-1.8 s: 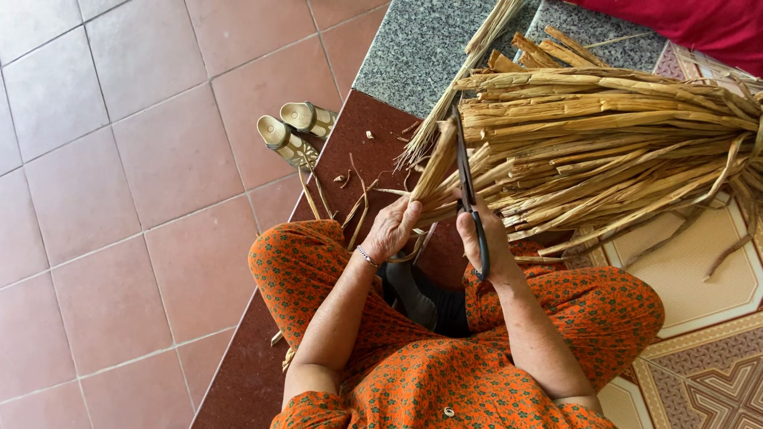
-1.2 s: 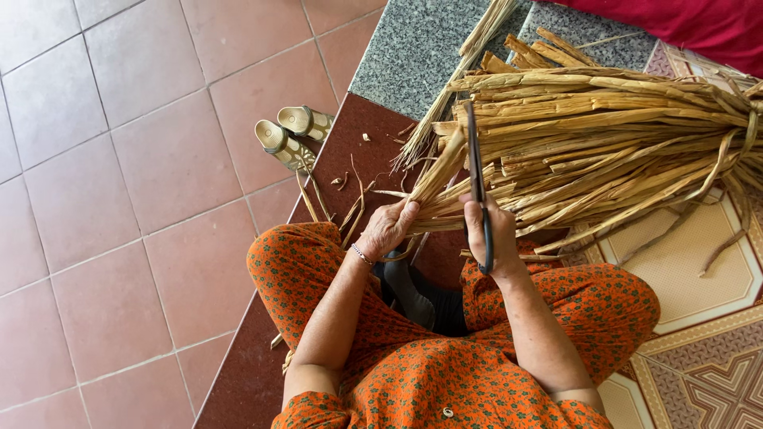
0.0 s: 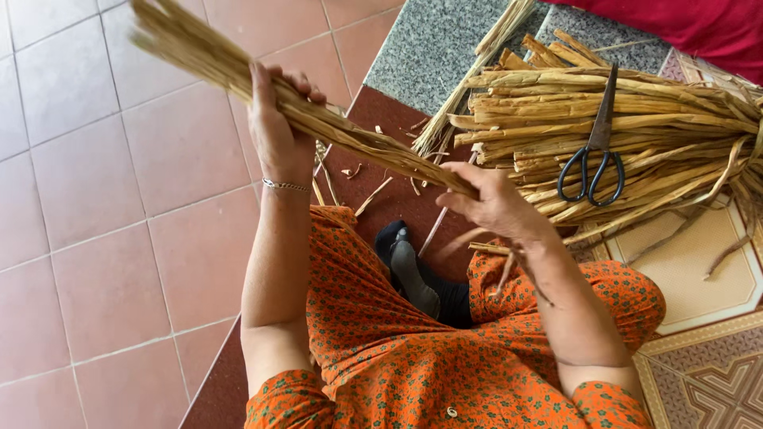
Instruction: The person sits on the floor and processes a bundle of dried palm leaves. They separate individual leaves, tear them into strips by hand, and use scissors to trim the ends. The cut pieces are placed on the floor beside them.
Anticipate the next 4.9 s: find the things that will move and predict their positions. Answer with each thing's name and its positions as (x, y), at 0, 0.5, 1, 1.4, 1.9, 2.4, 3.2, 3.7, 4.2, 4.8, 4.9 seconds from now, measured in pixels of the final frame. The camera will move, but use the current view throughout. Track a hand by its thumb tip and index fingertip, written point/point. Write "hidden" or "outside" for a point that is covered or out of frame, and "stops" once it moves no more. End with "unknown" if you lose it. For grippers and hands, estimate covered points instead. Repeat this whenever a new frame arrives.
black-handled scissors: (597, 145) (597, 145) (597, 145) (583, 144) (502, 204) (481, 195) (478, 187) (478, 184) (483, 196) (490, 184) (497, 174)
handful of dried leaf strips: (304, 113) (442, 188) (427, 141) (424, 139) (432, 134) (433, 138) (413, 143) (410, 139) (399, 143) (405, 149) (408, 152)
left hand: (256, 68)/(280, 77) (455, 218)/(442, 158) (431, 165)/(438, 156) (430, 162)/(433, 157) (424, 149)/(427, 147) (432, 157)/(428, 148) (411, 162)/(407, 137) (405, 157)/(404, 144) (401, 156)/(405, 153) (402, 166)/(410, 165) (402, 173)/(410, 172)
right hand: (436, 201)/(430, 175) (466, 181)/(466, 183) (597, 147)/(633, 126) (572, 180)/(601, 162) (488, 239)/(509, 189) (473, 228)/(489, 186) (469, 223)/(481, 177) (478, 225)/(466, 194) (483, 217)/(465, 198) (501, 194)/(466, 186) (508, 184)/(469, 176)

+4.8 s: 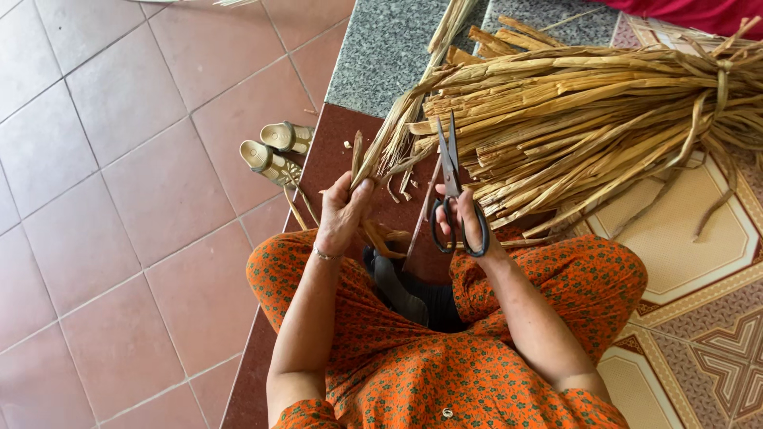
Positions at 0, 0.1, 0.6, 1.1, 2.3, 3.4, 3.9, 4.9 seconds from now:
black-handled scissors: (453, 191) (456, 179) (495, 191) (482, 174) (474, 197) (452, 196) (454, 201) (576, 194)
handful of dried leaf strips: (368, 164) (372, 168) (372, 167) (381, 170) (252, 297) (310, 296) (198, 263) (335, 286)
small pile of cut leaf strips: (299, 212) (299, 212) (299, 212) (299, 212) (299, 212) (310, 316) (196, 264) (334, 286)
left hand: (369, 182)/(376, 179) (369, 189)/(377, 186) (364, 184)/(373, 174) (375, 188)/(383, 177) (237, 304)/(255, 300) (340, 265)/(320, 258) (213, 249)/(216, 242) (373, 268)/(368, 264)
right hand: (472, 193)/(439, 188) (477, 181)/(440, 177) (508, 197)/(471, 182) (507, 178)/(456, 168) (498, 192)/(479, 192) (478, 197)/(467, 192) (480, 199)/(467, 190) (593, 194)/(581, 184)

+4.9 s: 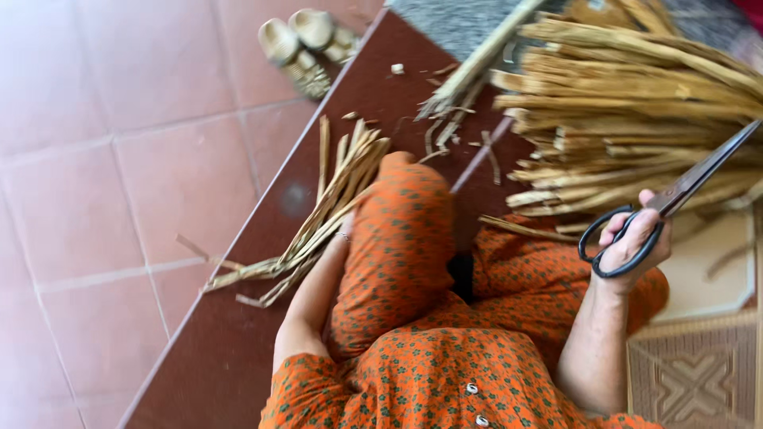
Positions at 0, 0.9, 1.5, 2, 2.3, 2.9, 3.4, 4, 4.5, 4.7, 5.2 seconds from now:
black-handled scissors: (656, 209) (664, 279) (707, 285) stops
handful of dried leaf strips: (328, 209) (393, 130) stops
small pile of cut leaf strips: (328, 209) (393, 130) stops
long dried palm leaf: hidden (511, 86) (604, 177) (660, 104) (606, 76) (604, 67) (696, 130) (748, 190) outside outside (754, 159)
long dried palm leaf: hidden hidden hidden hidden hidden hidden hidden hidden (584, 69) (626, 92) (615, 181)
left hand: (373, 205)/(367, 198) (508, 111)/(497, 89) (496, 230)/(500, 214) (666, 99)/(654, 131) (591, 118)/(583, 146) (532, 172)/(533, 195) (555, 188)/(552, 203) (581, 201)/(575, 210) (560, 88)/(570, 60) (575, 102)/(573, 100) (521, 204)/(518, 198)
right hand: (657, 212)/(642, 199) (656, 278)/(662, 285) (682, 153)/(655, 148) (747, 25)/(706, 35) outside unknown

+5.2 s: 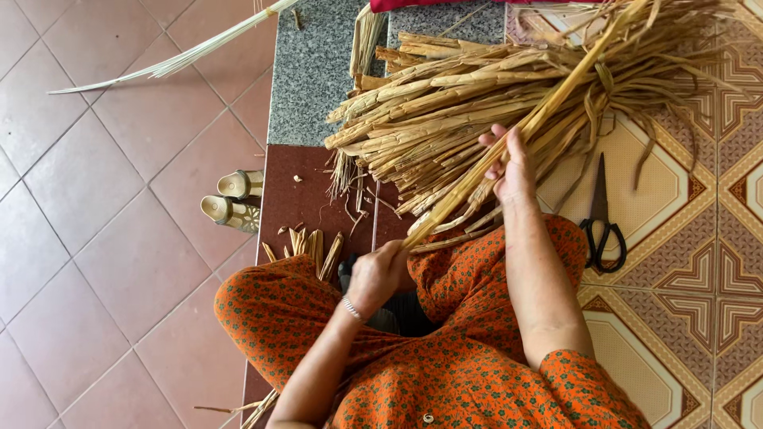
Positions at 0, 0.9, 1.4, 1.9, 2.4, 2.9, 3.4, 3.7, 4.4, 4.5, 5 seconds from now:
long dried palm leaf: (560, 95) (483, 104) (499, 95) (481, 101) (481, 107) (483, 95) (484, 103) (481, 112) (474, 106) (475, 107) (511, 92)
long dried palm leaf: (471, 181) (444, 144) (454, 148) (392, 156) (388, 151) (390, 137) (381, 141) (362, 168) (358, 168) (352, 169) (394, 136)
left hand: (406, 249)/(403, 245) (410, 225)/(415, 222) (387, 211)/(381, 200) (362, 202)/(349, 188) (340, 214)/(340, 191) (367, 218)/(366, 218) (376, 224)/(378, 220) (394, 237)/(382, 199) (396, 215)/(385, 200) (390, 208)/(386, 197) (372, 214)/(366, 189)
right hand: (518, 127)/(493, 130) (467, 137)/(440, 140) (458, 135)/(458, 142) (412, 197)/(402, 187) (412, 209)/(405, 203) (408, 192)/(405, 191) (406, 191)/(412, 199) (396, 197)/(400, 194) (401, 208)/(392, 203) (401, 206)/(396, 204) (430, 165)/(426, 142)

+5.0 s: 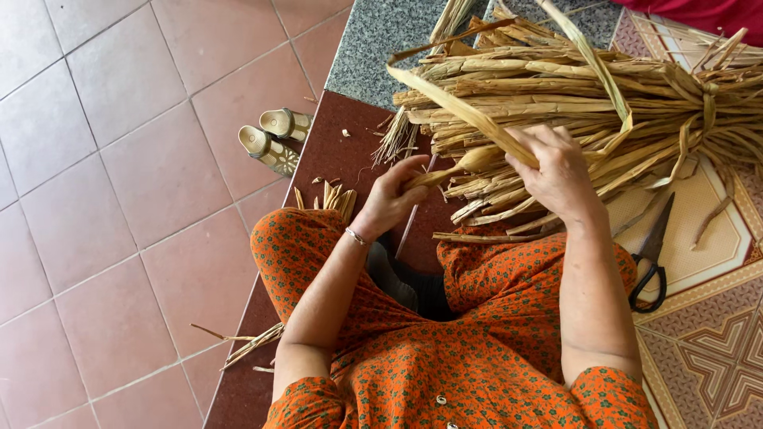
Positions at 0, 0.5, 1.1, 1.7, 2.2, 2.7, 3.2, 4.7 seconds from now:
long dried palm leaf: (620, 107) (608, 116) (602, 116) (602, 117) (600, 119) (599, 119) (607, 116) (701, 157)
long dried palm leaf: (477, 119) (444, 145) (450, 132) (437, 137) (433, 146) (435, 150) (484, 113) (614, 170)
left hand: (426, 190)/(427, 165) (426, 192)/(432, 168) (433, 192)/(433, 181) (443, 193)/(449, 176) (437, 203)/(437, 195) (443, 208)/(441, 220) (421, 189)/(429, 195) (512, 217)/(518, 212)
right hand: (504, 159)/(509, 134) (461, 199)/(458, 185) (464, 187)/(471, 204) (454, 188)/(460, 193) (449, 189)/(457, 194) (450, 195)/(454, 201) (496, 159)/(485, 150) (635, 161)/(614, 157)

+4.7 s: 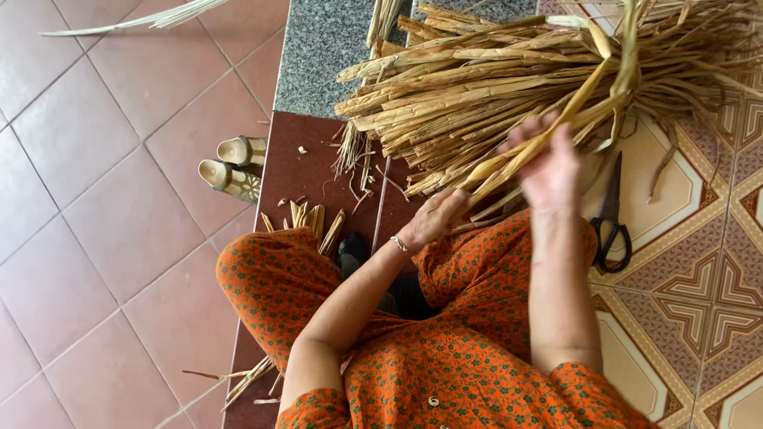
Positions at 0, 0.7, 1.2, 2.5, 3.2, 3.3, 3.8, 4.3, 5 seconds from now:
long dried palm leaf: (602, 107) (593, 106) (583, 106) stops
long dried palm leaf: (548, 133) (519, 130) (481, 117) (476, 175) (491, 170) (492, 167) (493, 168) (494, 161) (498, 166)
left hand: (468, 198)/(474, 192) (461, 209)/(444, 178) (416, 178)/(415, 172) (383, 190)/(377, 178) (413, 207)/(412, 176) (415, 202)/(411, 174) (406, 186)/(405, 174) (381, 189)/(384, 170) (372, 190)/(374, 172)
right hand: (563, 121)/(544, 121) (508, 143)/(502, 141) (542, 152)/(581, 139) (418, 188)/(419, 176) (418, 180)/(417, 173) (422, 180)/(422, 176) (423, 176)/(423, 175) (429, 185)/(415, 155) (430, 168)/(426, 171)

